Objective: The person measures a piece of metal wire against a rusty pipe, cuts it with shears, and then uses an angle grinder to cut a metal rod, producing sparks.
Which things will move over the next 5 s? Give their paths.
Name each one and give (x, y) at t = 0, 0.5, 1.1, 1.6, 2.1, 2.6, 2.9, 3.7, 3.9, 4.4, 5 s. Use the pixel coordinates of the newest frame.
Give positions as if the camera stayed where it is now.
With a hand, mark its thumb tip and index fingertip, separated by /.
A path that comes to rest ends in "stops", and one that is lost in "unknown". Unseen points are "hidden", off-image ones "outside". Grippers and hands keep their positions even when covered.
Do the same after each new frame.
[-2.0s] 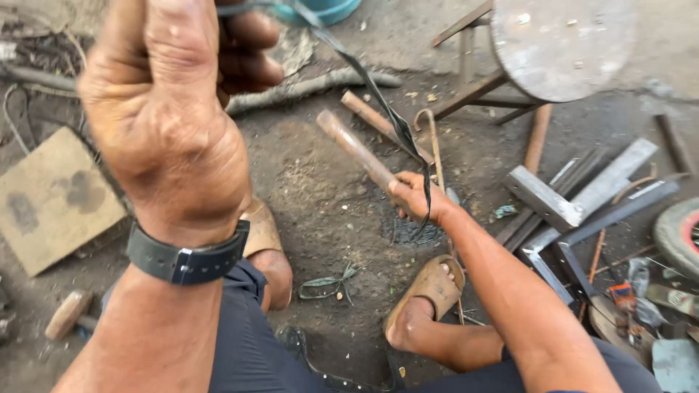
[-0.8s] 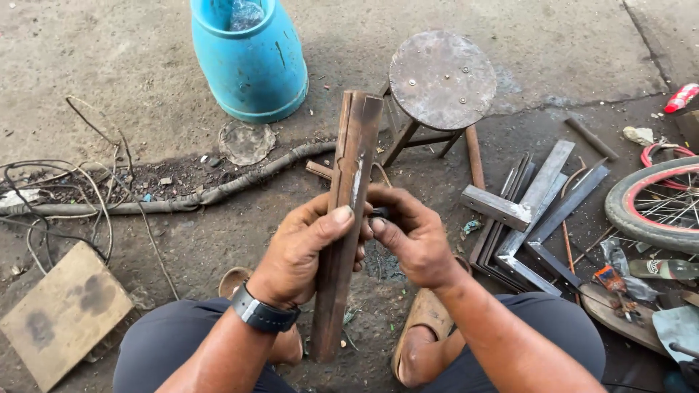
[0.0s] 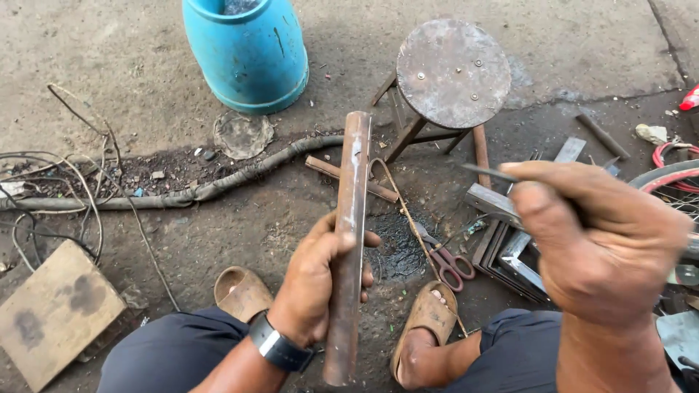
rusty metal pipe: (348, 246) (357, 227) (360, 220) (359, 212) (376, 214) (406, 242) (415, 241) (402, 201) (386, 206) (361, 207) (360, 213)
thin grey wire strip: (491, 172) (382, 228) (370, 229) (370, 233) (376, 251) (380, 296) (386, 283) (374, 238) (364, 237) (369, 249) (377, 266)
left hand: (353, 240)/(359, 222) (329, 226)/(358, 199) (345, 229)/(357, 201) (340, 226)/(357, 217) (345, 240)/(375, 235) (361, 273)/(385, 199) (369, 261)/(386, 225) (372, 251)/(376, 222) (369, 245)/(370, 226) (336, 239)/(366, 241) (330, 245)/(378, 244)
right hand: (522, 180)/(520, 163) (399, 231)/(394, 224) (386, 235)/(382, 231) (393, 243)/(385, 240) (404, 252)/(398, 246) (407, 297)/(387, 274) (412, 288)/(384, 245) (389, 245)/(386, 208) (379, 252)/(376, 216) (389, 254)/(386, 251) (394, 281)/(397, 246)

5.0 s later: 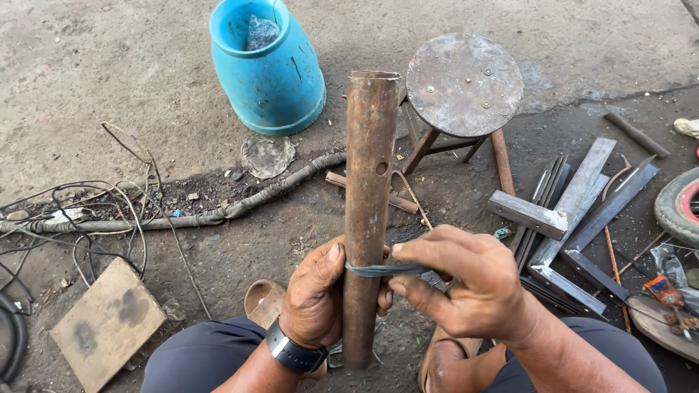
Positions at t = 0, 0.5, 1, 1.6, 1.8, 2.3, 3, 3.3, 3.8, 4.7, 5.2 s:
rusty metal pipe: (366, 221) (372, 226) (372, 237) (380, 245) (377, 242) (374, 246) (375, 249) (372, 248) (353, 239) stops
thin grey wire strip: (382, 270) (385, 267) (382, 300) (384, 316) (382, 315) (379, 318) (381, 315) (382, 314) (371, 314) (366, 279) (361, 272)
left hand: (338, 251)/(386, 249) (369, 274)/(385, 257) (361, 312)/(386, 283) (357, 330)/(392, 297) (354, 327)/(390, 294) (353, 332)/(385, 301) (357, 330)/(381, 299) (356, 328)/(380, 301) (336, 321)/(382, 293) (335, 272)/(386, 281) (332, 264)/(383, 273)
right hand: (397, 283)/(398, 249) (404, 268)/(403, 261) (403, 294)/(403, 287) (403, 313)/(405, 301) (401, 307)/(404, 300) (400, 307)/(401, 305) (399, 301)/(399, 306) (396, 299)/(396, 304) (393, 306)/(394, 306) (389, 274)/(400, 277) (379, 272)/(394, 274)

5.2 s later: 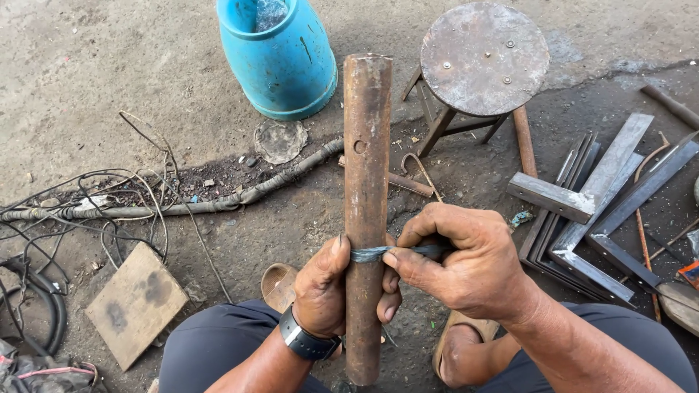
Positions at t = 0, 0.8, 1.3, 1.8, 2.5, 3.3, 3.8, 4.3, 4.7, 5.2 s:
rusty metal pipe: (366, 218) (390, 199) (396, 193) (387, 193) (383, 193) (382, 189) (380, 202) (310, 253) (308, 231) (357, 223)
thin grey wire strip: (371, 253) (401, 230) (399, 216) (384, 209) (385, 207) (382, 208) (390, 190) (458, 154) (446, 175) (450, 196)
left hand: (342, 245)/(395, 254) (366, 223)/(388, 229) (389, 231)/(397, 192) (383, 221)/(395, 230) (381, 217)/(394, 224) (378, 216)/(389, 223) (382, 225)/(360, 193) (322, 252)/(303, 256) (319, 234)/(296, 233) (442, 197)/(436, 205)
right hand: (389, 253)/(405, 255) (399, 238)/(386, 199) (405, 223)/(398, 193) (396, 218)/(390, 199) (403, 220)/(402, 210) (398, 213)/(395, 210) (421, 190)/(418, 194) (500, 163)/(501, 163) (485, 176)/(483, 176) (457, 193)/(456, 198)

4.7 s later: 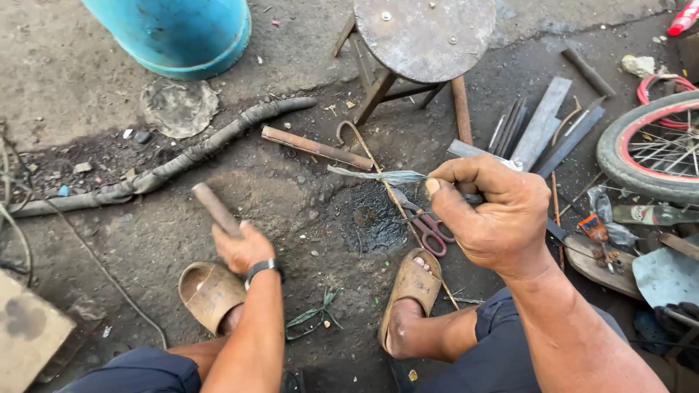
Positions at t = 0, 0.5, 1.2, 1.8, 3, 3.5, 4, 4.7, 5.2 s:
rusty metal pipe: (229, 226) (282, 264) stops
thin grey wire strip: (391, 176) (398, 209) (357, 223) (335, 188) (320, 174) (290, 197) (301, 203) (297, 203) (298, 199)
red-handled metal shears: (424, 222) (424, 222) (424, 222) (424, 222) (503, 226) (350, 309) (378, 308) (373, 313) (369, 311)
left hand: (244, 225)/(214, 227) (390, 212)/(382, 218) (345, 229)/(346, 230) (315, 209)/(306, 234) (308, 188)/(313, 213) (285, 206)/(282, 237) (297, 212)/(282, 243) (286, 216)/(288, 234) (286, 214)/(289, 234)
right hand: (437, 176)/(436, 178) (407, 203)/(407, 212) (368, 223)/(363, 216) (448, 233)/(443, 222) (555, 292)/(516, 209) outside/(375, 316) (433, 378)/(398, 315) (440, 390)/(395, 321) outside/(391, 329)

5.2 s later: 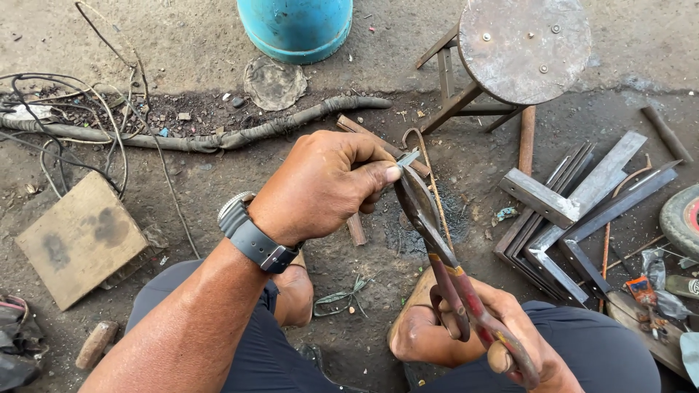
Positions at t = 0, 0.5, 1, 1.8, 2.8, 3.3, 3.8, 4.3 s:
thin grey wire strip: (405, 160) (402, 162) (393, 162) (419, 188) (421, 200) (422, 207) stops
red-handled metal shears: (451, 267) (446, 269) (451, 273) (461, 281) (446, 298) (460, 301) (451, 302) (447, 302)
left hand: (391, 172)/(388, 190) (395, 178)/(390, 188) (405, 187)/(429, 161) (422, 203)/(409, 204) (426, 220)/(412, 218) (428, 226)/(415, 222) (425, 227)/(408, 221) (422, 230)/(401, 222)
right hand: (505, 357)/(444, 309) (499, 359)/(440, 312) (498, 350)/(457, 325) (538, 384)/(516, 363) (450, 343)/(422, 324) (512, 384)/(475, 368) (479, 389)/(423, 323) (455, 380)/(423, 327)

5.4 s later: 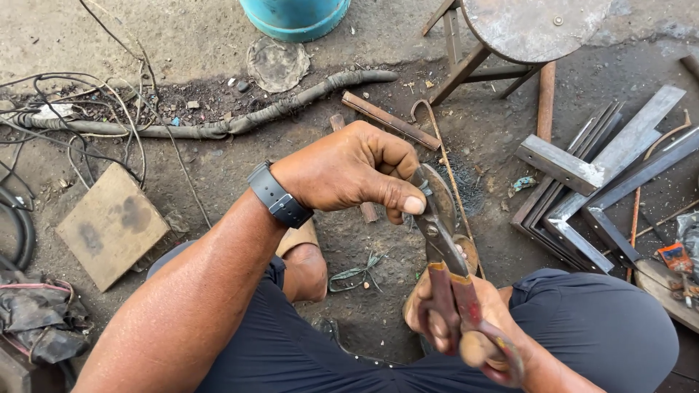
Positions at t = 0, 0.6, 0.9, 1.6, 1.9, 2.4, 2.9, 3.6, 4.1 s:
thin grey wire strip: (424, 188) (407, 191) (393, 194) (401, 183) (404, 185) (384, 149) (499, 116) (435, 134) (402, 144)
red-handled metal shears: (450, 271) (441, 272) (436, 274) (436, 263) (439, 269) (492, 244) outside (503, 365) hidden
left hand: (422, 207)/(402, 202) (403, 206)/(396, 205) (395, 205)/(366, 203) (403, 195)/(396, 196) (402, 198)/(386, 197) (383, 157)/(380, 159) (493, 130)/(492, 122) outside (412, 109)/(411, 111)
right hand: (484, 344)/(422, 292) (502, 346)/(405, 280) (446, 350)/(428, 293) (453, 305)/(407, 281) (445, 342)/(421, 291) (517, 333)/(456, 255) outside (483, 370)/(493, 378) (471, 275)/(477, 267)

